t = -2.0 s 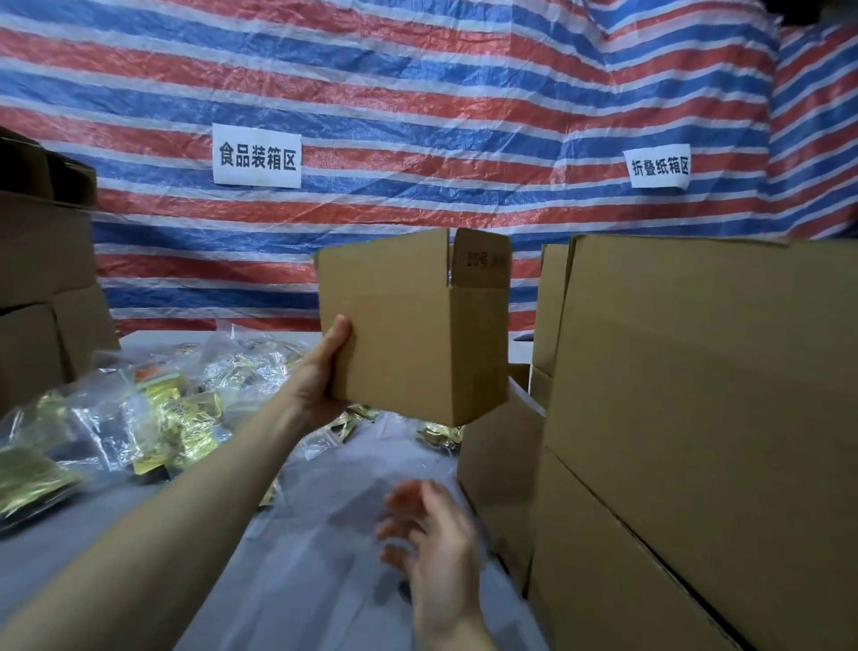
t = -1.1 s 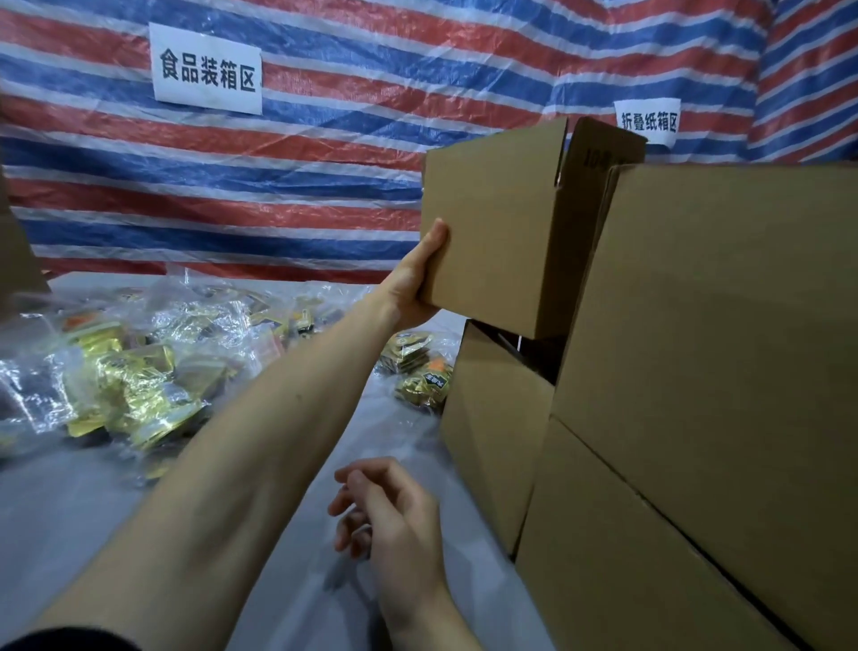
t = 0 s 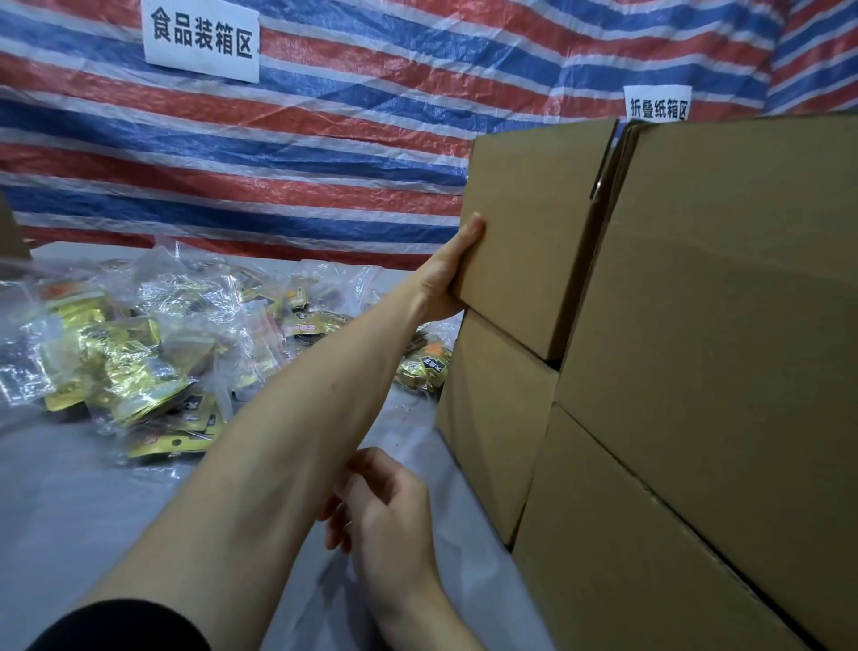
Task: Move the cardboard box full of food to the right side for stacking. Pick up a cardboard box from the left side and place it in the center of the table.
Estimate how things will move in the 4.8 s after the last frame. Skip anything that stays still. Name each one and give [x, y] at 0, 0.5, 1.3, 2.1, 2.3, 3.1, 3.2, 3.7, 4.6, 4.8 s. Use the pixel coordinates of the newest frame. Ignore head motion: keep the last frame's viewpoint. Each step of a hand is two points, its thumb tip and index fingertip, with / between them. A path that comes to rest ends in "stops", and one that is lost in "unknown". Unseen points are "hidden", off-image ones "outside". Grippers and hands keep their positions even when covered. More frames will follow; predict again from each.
brown cardboard box: [539, 235] [543, 243] [537, 244] [472, 235] stops
left hand: [502, 228]/[517, 243] [521, 227]/[526, 248] [462, 223]/[493, 256] outside outside outside unknown
right hand: [332, 473]/[321, 483] [332, 468]/[322, 488] [346, 462]/[329, 476] [220, 373]/[201, 422] [81, 172]/[43, 218] outside outside outside [141, 329]/[175, 345] [227, 282]/[246, 341]

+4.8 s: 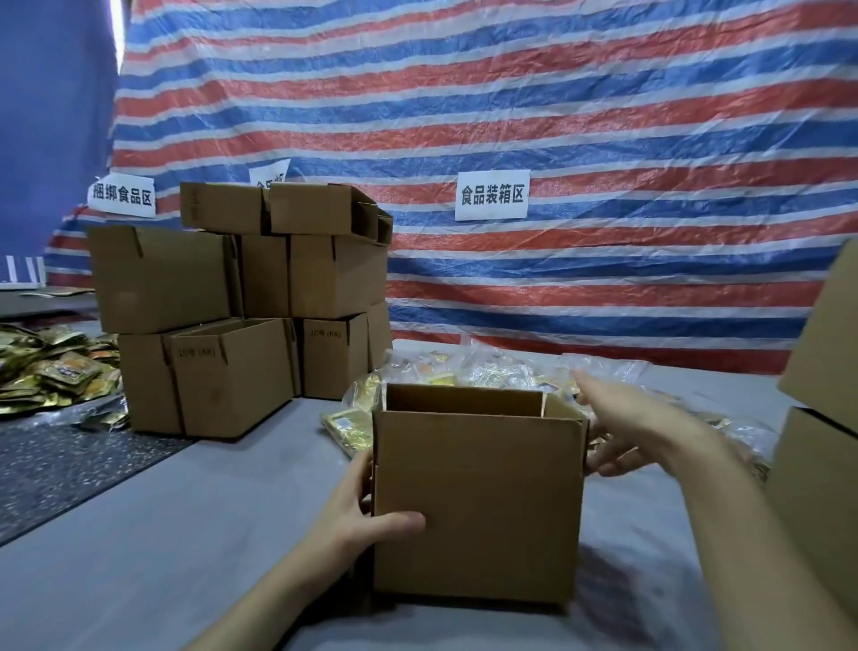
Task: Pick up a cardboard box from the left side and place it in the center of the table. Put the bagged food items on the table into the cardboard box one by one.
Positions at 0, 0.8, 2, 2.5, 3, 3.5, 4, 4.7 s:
brown cardboard box: [479, 494] [472, 495] [490, 509] [510, 524] [513, 521] [502, 512] [489, 505] [497, 503]
clear bag of gold snack packets: hidden hidden [584, 356] [647, 298] [525, 286] [481, 374] [469, 400] [475, 420]
left hand: [431, 522]/[408, 446] [421, 519]/[405, 454] [434, 526]/[418, 457] [447, 546]/[430, 459] [447, 544]/[432, 459] [443, 543]/[425, 456] [437, 547]/[412, 439] [444, 554]/[413, 445]
right hand: [571, 370]/[573, 415] [565, 499]/[564, 504] [596, 342]/[619, 309] [720, 265]/[760, 220] [624, 242]/[640, 196] [539, 300]/[544, 271] [510, 380]/[508, 370] [538, 414]/[537, 416]

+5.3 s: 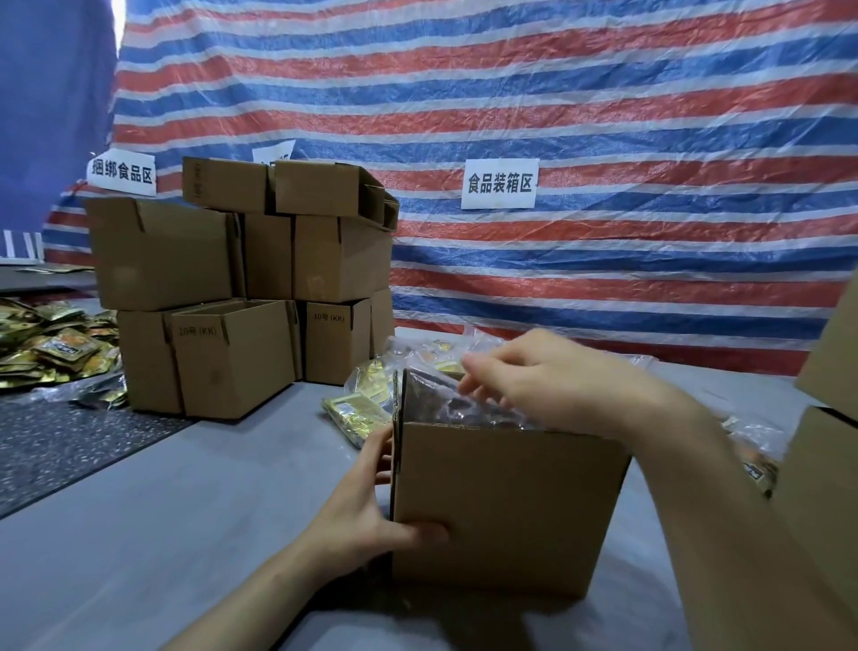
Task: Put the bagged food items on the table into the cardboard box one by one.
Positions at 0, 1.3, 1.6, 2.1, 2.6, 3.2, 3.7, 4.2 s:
brown cardboard box: [507, 494] [490, 482] [464, 471] [461, 470] [464, 470] stops
clear bag of gold snack packets: hidden hidden [571, 487] [571, 487] [582, 479] [574, 484] [578, 485] [597, 392]
left hand: [448, 534]/[423, 424] [440, 513]/[407, 422] [410, 502]/[404, 434] [409, 501]/[403, 434] [413, 501]/[406, 435] stops
right hand: [456, 348]/[456, 395] [509, 289]/[495, 314] [587, 384]/[593, 394] [594, 495]/[583, 499] [597, 453]/[593, 455] [593, 489]/[580, 471] [553, 472]/[569, 466] [605, 377]/[590, 375]

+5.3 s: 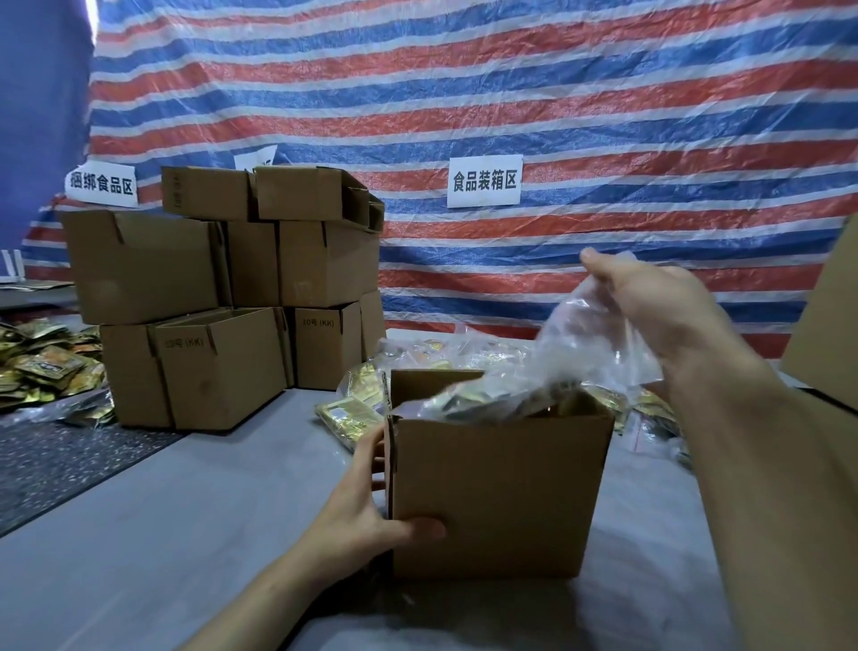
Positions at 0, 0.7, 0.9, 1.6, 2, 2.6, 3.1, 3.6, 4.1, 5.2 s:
brown cardboard box: [496, 483] [499, 484] [500, 484] [502, 490] [502, 488] [502, 491] [497, 492] [497, 491] [500, 492] [525, 522]
clear bag of gold snack packets: [536, 369] [500, 330] [487, 337] [472, 367] [478, 364] [476, 398] [425, 398] hidden hidden outside
left hand: [441, 531]/[406, 416] [448, 532]/[411, 420] [449, 532]/[412, 421] [441, 529]/[412, 421] [441, 531]/[413, 423] [446, 531]/[415, 427] [446, 527]/[415, 425] [442, 530]/[414, 424] [447, 526]/[413, 421] [498, 591]/[435, 458]
right hand: [583, 244]/[586, 281] [562, 220]/[509, 211] [556, 224]/[501, 214] [520, 295]/[509, 325] [515, 360]/[552, 321] [499, 361]/[509, 400] [426, 342]/[441, 385] [425, 354]/[452, 384] [451, 362]/[478, 402] [496, 439]/[518, 469]

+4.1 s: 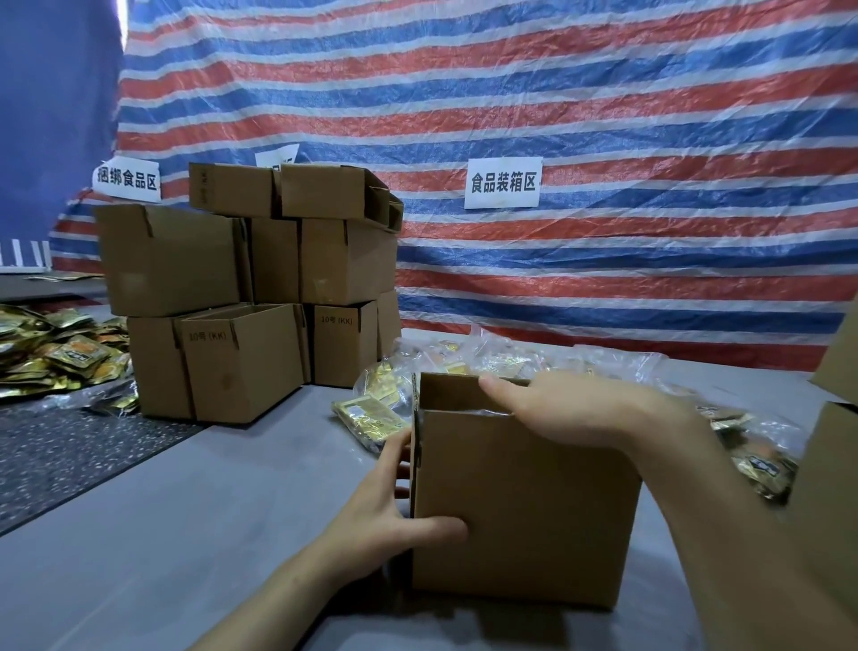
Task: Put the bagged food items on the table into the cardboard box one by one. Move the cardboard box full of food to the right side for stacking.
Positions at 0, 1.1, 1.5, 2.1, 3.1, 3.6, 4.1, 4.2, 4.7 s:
brown cardboard box: [523, 497] [551, 528] [600, 585] outside outside outside [852, 550] stops
left hand: [469, 528]/[434, 421] [525, 598]/[457, 459] outside/[491, 515] outside/[695, 600] unknown
right hand: [476, 364]/[500, 405] [525, 443]/[545, 475] [690, 556]/[630, 483] outside outside unknown

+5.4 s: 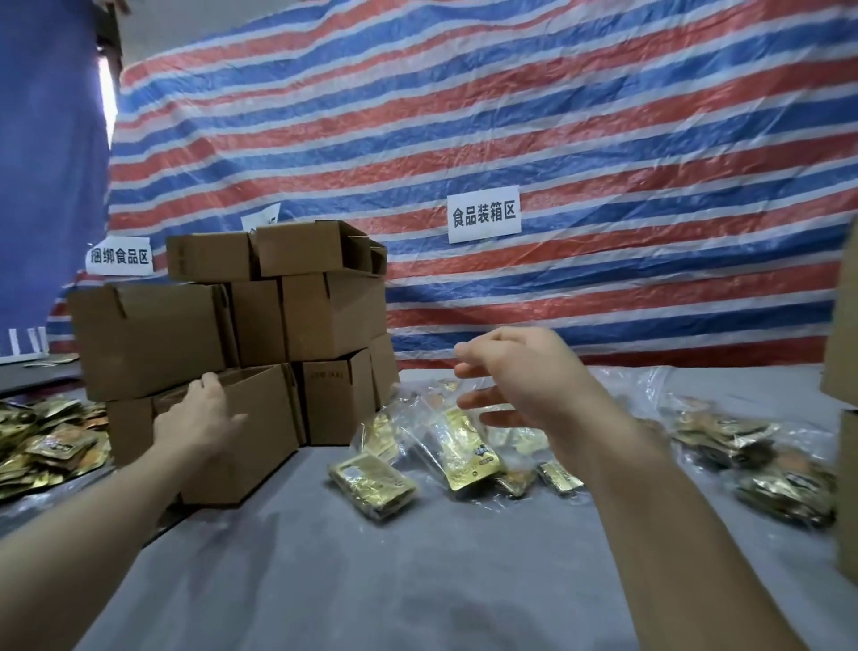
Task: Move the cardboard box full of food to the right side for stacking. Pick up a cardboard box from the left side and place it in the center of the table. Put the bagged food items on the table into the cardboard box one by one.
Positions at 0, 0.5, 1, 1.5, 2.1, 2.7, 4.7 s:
brown cardboard box: [235, 436] [255, 466] [350, 577] [390, 540] [428, 553] [431, 551] [460, 595]
clear bag of gold snack packets: [459, 444] [459, 444] hidden hidden hidden [484, 397] [564, 285]
left hand: [249, 413]/[211, 391] [266, 459]/[264, 451] [300, 550]/[303, 477] [353, 566]/[326, 477] [377, 568]/[364, 487] [380, 568]/[369, 487] [391, 593]/[397, 521]
right hand: [455, 347]/[452, 363] [401, 384]/[407, 398] [430, 437]/[448, 416] [512, 398]/[505, 421] [598, 452]/[557, 457] [521, 387]/[513, 391] [622, 271]/[612, 235]

